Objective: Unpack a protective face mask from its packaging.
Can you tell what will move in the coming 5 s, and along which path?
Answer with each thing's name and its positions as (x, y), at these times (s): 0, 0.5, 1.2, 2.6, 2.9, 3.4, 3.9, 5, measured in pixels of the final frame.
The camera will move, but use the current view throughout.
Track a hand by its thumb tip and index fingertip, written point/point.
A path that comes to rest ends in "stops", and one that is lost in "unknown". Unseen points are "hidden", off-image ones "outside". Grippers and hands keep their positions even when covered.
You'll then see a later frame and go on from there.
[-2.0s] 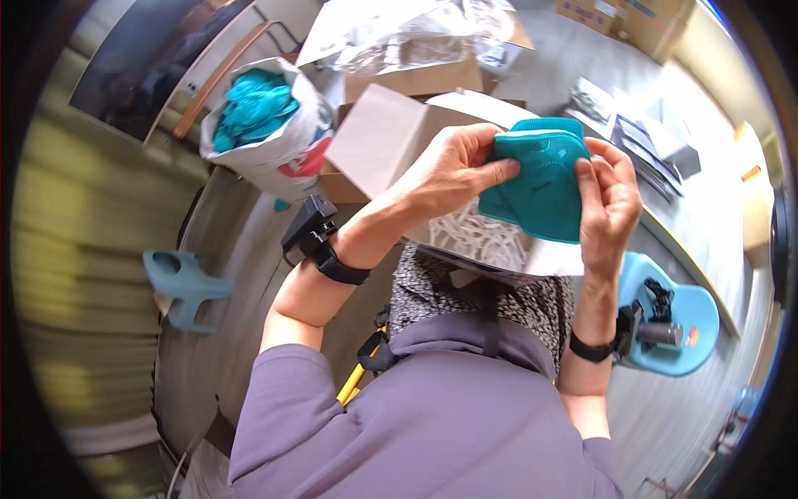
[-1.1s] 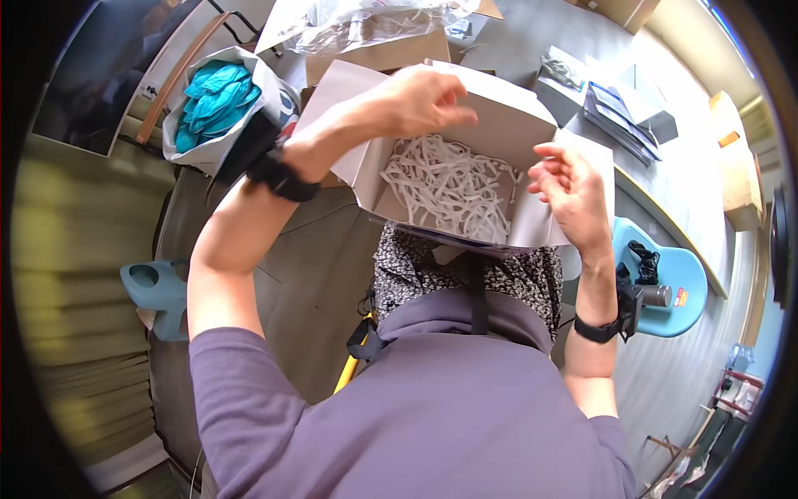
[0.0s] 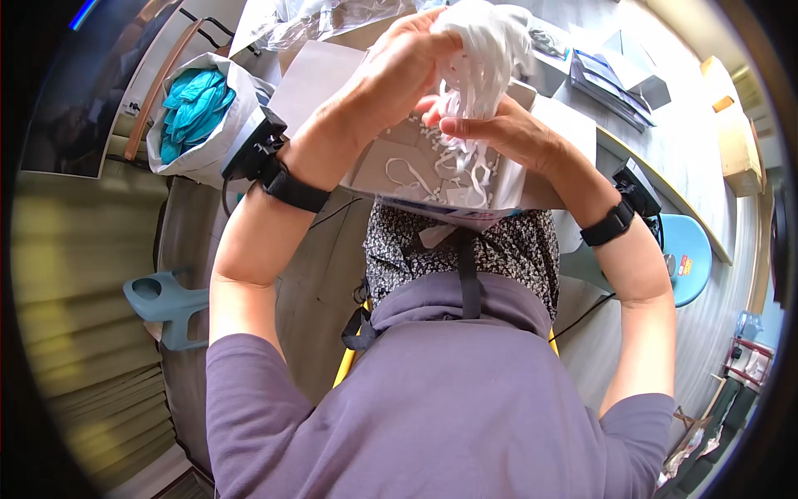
white cardboard mask box: (430, 156) (430, 156) (430, 156) (453, 161) (458, 156) (441, 145) (450, 142) (513, 67)
bundle of white elastic straps: (480, 69) (466, 82) (370, 94) (271, 81) (329, 103) (337, 103) stops
left hand: (461, 37)/(479, 27) (481, 102)/(489, 74) (378, 77)/(387, 71) (263, 78)/(264, 71) (331, 109)/(310, 105) (300, 90)/(297, 56) (384, 186)/(365, 125) (471, 96)/(468, 99)
right hand: (442, 132)/(430, 112) (471, 30)/(450, 18) (474, 191)/(469, 185) (542, 123)/(531, 101) (551, 125)/(537, 105) (542, 103)/(537, 104) (546, 145)/(528, 157) (545, 61)/(549, 60)

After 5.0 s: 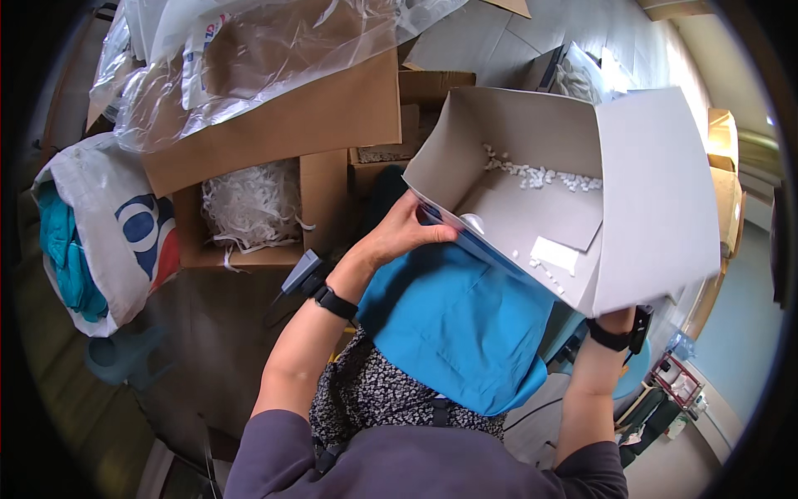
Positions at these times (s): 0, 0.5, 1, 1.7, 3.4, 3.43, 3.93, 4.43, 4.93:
white cardboard mask box: (542, 200) (535, 173) (527, 162) (530, 162) (518, 158) (524, 159) (537, 172) (559, 187) (599, 225)
left hand: (461, 239)/(449, 189) (455, 198)/(471, 192) (448, 215)/(465, 179) (452, 199)/(464, 179) (453, 196)/(468, 189) (452, 198)/(468, 191) (448, 210)/(464, 193) (460, 228)/(477, 196) (475, 253)/(473, 190)
right hand: (596, 221)/(597, 193) (582, 123)/(577, 113) (598, 122)/(588, 106) (584, 118)/(578, 103) (591, 141)/(582, 125) (596, 140)/(586, 124) (628, 147)/(614, 128) (653, 176)/(637, 151) (643, 218)/(638, 188)

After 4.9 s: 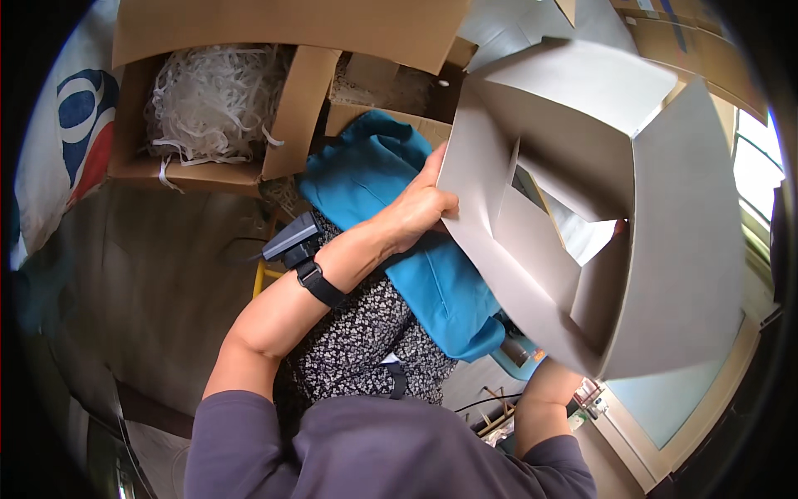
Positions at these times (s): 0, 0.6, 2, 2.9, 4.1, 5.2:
white cardboard mask box: (574, 212) (451, 275) (549, 262) (643, 221) stops
blue apron with white lettering: (418, 256) (418, 256) (418, 256) (450, 236) (410, 327) (391, 324)
left hand: (458, 209)/(459, 149) (482, 208)/(502, 207) (530, 210)/(527, 192) (378, 228)/(386, 141) (393, 424)/(406, 398) (256, 354)/(259, 281)
right hand: (617, 217)/(616, 192) (453, 330)/(485, 269) (526, 329)/(533, 318) (472, 244)/(473, 236) (531, 349)/(528, 338) (468, 375)/(465, 363)

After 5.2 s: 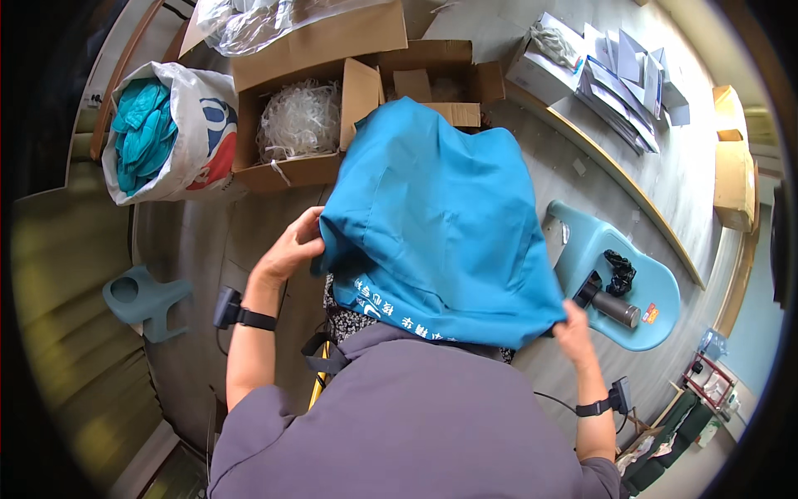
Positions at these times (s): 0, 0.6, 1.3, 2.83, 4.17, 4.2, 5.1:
blue apron with white lettering: (436, 225) (470, 177) (431, 230) (452, 206) stops
white work gloves: (552, 46) (552, 46) (552, 46) (592, 193) (615, 265) stops
left hand: (320, 245)/(335, 211) (304, 122)/(307, 120) (303, 303)/(293, 275) (502, 135)/(502, 126) (502, 134)/(498, 123) (502, 133)/(499, 122) (515, 134)/(509, 126)
right hand: (558, 321)/(552, 306) (664, 169)/(658, 172) (530, 329)/(534, 327) (597, 203)/(599, 203) (522, 62)/(553, 59) (523, 63)/(553, 59) (585, 88)/(586, 85)

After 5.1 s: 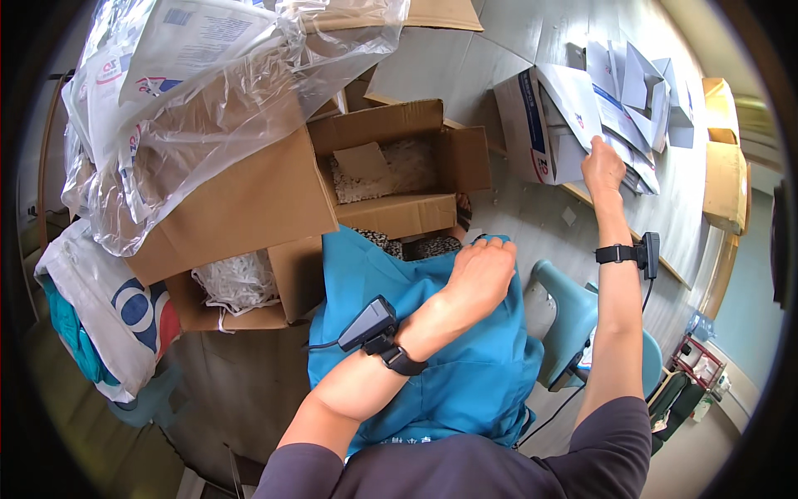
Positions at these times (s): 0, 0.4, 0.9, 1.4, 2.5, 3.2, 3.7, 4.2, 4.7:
white cardboard mask box: (546, 125) (580, 151) (599, 259) outside (437, 491) (462, 498) outside (456, 491) (435, 466)
left hand: (507, 272)/(500, 260) (505, 270)/(497, 256) (520, 234)/(500, 213) (555, 407)/(598, 287) (299, 490)/(272, 487) (359, 492)/(345, 490) (346, 482)/(333, 485) (341, 483)/(330, 487) (327, 484)/(322, 474)
right hand: (593, 151)/(594, 146) (636, 167)/(635, 158) (711, 260)/(719, 245) unknown

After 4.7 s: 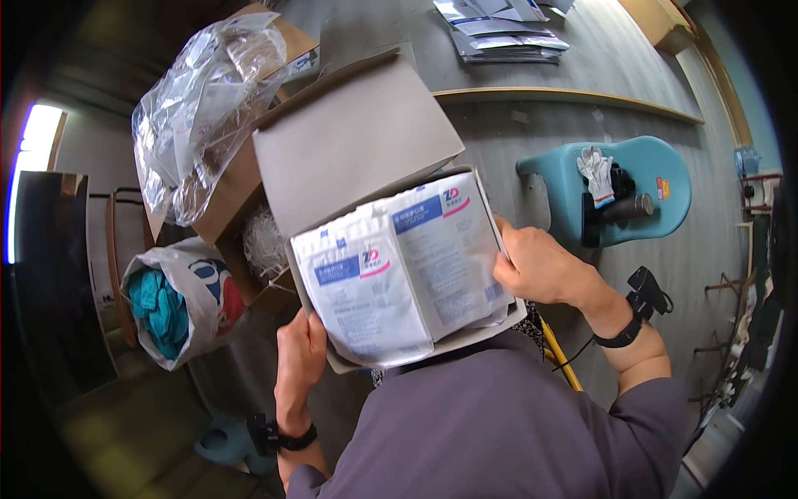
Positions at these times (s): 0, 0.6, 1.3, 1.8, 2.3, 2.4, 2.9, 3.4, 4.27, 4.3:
white cardboard mask box: (401, 264) (466, 182) (507, 112) (463, 99) (438, 62) stops
bunch of packaged teal masks: (451, 253) (451, 253) (451, 253) (451, 253) (451, 253) (451, 253) (418, 36) (413, 34) (419, 219) (417, 222)
left hand: (314, 311)/(317, 316) (348, 206)/(330, 219) (413, 176)/(405, 171) (405, 179)/(396, 172) stops
right hand: (500, 256)/(496, 240) (554, 232)/(533, 201) (558, 179)/(551, 164) (519, 153)/(511, 143) (484, 79)/(493, 70) (481, 79)/(487, 71) (458, 77)/(489, 65) (482, 65)/(490, 60) (446, 220)/(439, 195) (449, 221)/(442, 197)

